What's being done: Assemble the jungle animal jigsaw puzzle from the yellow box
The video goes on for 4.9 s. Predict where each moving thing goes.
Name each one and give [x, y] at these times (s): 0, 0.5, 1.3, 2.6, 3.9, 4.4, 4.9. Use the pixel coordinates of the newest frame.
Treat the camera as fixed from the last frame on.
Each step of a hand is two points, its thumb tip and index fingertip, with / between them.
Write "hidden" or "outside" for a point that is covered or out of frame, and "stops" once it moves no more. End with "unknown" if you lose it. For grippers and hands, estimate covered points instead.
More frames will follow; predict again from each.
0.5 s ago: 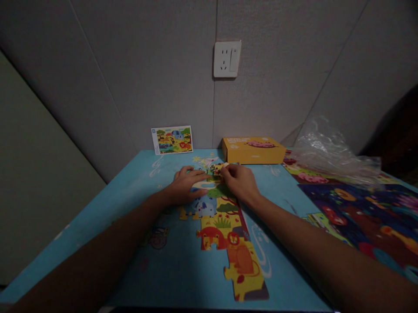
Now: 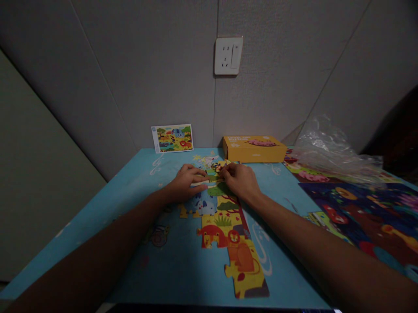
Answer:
green and yellow puzzle piece: [212, 175] [210, 174] [208, 174] [208, 175] [191, 169] stops
left hand: [206, 187]/[211, 182] [202, 178]/[203, 180] [199, 178]/[205, 166] [199, 178]/[205, 166] [177, 164]/[178, 158] unknown

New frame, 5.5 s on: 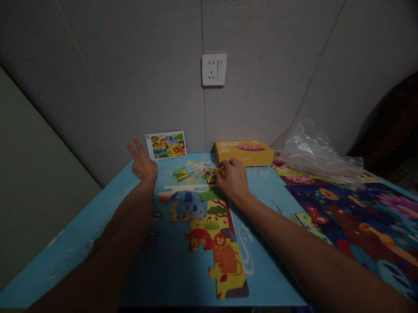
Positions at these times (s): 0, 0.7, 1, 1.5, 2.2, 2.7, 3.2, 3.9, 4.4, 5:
stack of colorful puzzle pieces: [212, 175] [212, 175] [212, 175] [211, 177] [218, 180] [224, 182] [222, 179] [221, 178] [220, 177] [218, 176]
yellow and brown animal puzzle piece: hidden hidden [211, 173] [209, 176] [200, 177] [181, 172] [182, 175] hidden hidden hidden
orange tiger puzzle piece: hidden hidden hidden hidden hidden hidden hidden [208, 185] [183, 175] hidden
left hand: [150, 161]/[136, 139] [128, 157]/[139, 161] [135, 163]/[127, 170] [189, 185]/[195, 184] [202, 188]/[201, 162] [181, 166]/[179, 166] [180, 173]/[177, 171] [200, 200]/[210, 177] [188, 176]/[182, 168] [198, 192]/[201, 164]
right hand: [220, 172]/[218, 167] [221, 175]/[220, 168] [220, 177]/[219, 173] [218, 177]/[218, 170] [208, 174]/[209, 169] [232, 162]/[226, 161] [219, 177]/[231, 170] unknown

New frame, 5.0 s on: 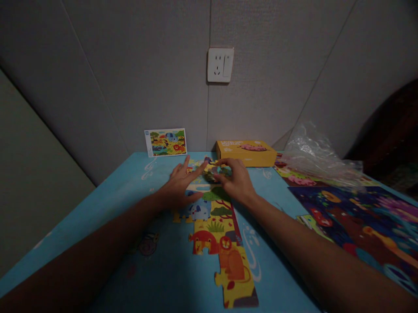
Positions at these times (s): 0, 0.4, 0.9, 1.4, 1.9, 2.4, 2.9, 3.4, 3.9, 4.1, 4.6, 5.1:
dark blue and yellow puzzle piece: [210, 169] [187, 166] [183, 168] hidden hidden hidden hidden hidden hidden hidden hidden hidden
cream and green puzzle piece: hidden hidden hidden [205, 172] [184, 172] hidden hidden hidden hidden hidden hidden hidden
yellow grass puzzle piece: hidden hidden hidden hidden [214, 175] [208, 169] [177, 169] [175, 170] [172, 170] [172, 170] hidden hidden
orange and green puzzle piece: hidden hidden hidden hidden hidden hidden hidden [216, 174] [216, 173] [208, 168] [181, 172] hidden
left hand: [200, 192]/[204, 162] [195, 183]/[191, 161] [196, 183]/[191, 172] [200, 194]/[203, 163] [195, 182]/[187, 172] [200, 191]/[201, 161] [193, 179]/[184, 169] [194, 181]/[188, 158] [197, 196]/[204, 167] [199, 199]/[206, 168] [194, 178]/[182, 167] [198, 184]/[195, 158]
right hand: [217, 175]/[217, 166] [214, 181]/[216, 167] [214, 182]/[216, 171] [209, 179]/[212, 159] [213, 181]/[217, 168] [210, 177]/[213, 160] [225, 176]/[224, 164] [221, 176]/[222, 173] [221, 176]/[225, 168] [213, 175]/[217, 162] [219, 179]/[222, 167] [223, 179]/[226, 165]

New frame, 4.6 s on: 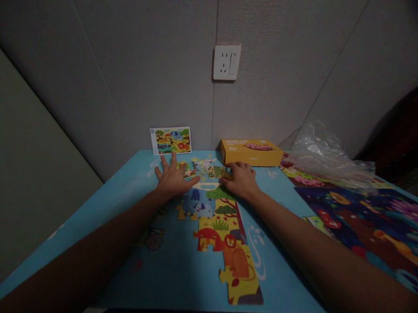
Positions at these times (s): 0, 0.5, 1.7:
stack of colorful puzzle pieces: [223, 172] [225, 173] [233, 174]
yellow patterned puzzle piece: [219, 172] [223, 173] [187, 171]
left hand: [198, 177]/[186, 165] [202, 183]/[200, 157] [194, 173]/[187, 163]
right hand: [223, 178]/[226, 166] [227, 178]/[231, 164] [234, 177]/[232, 167]

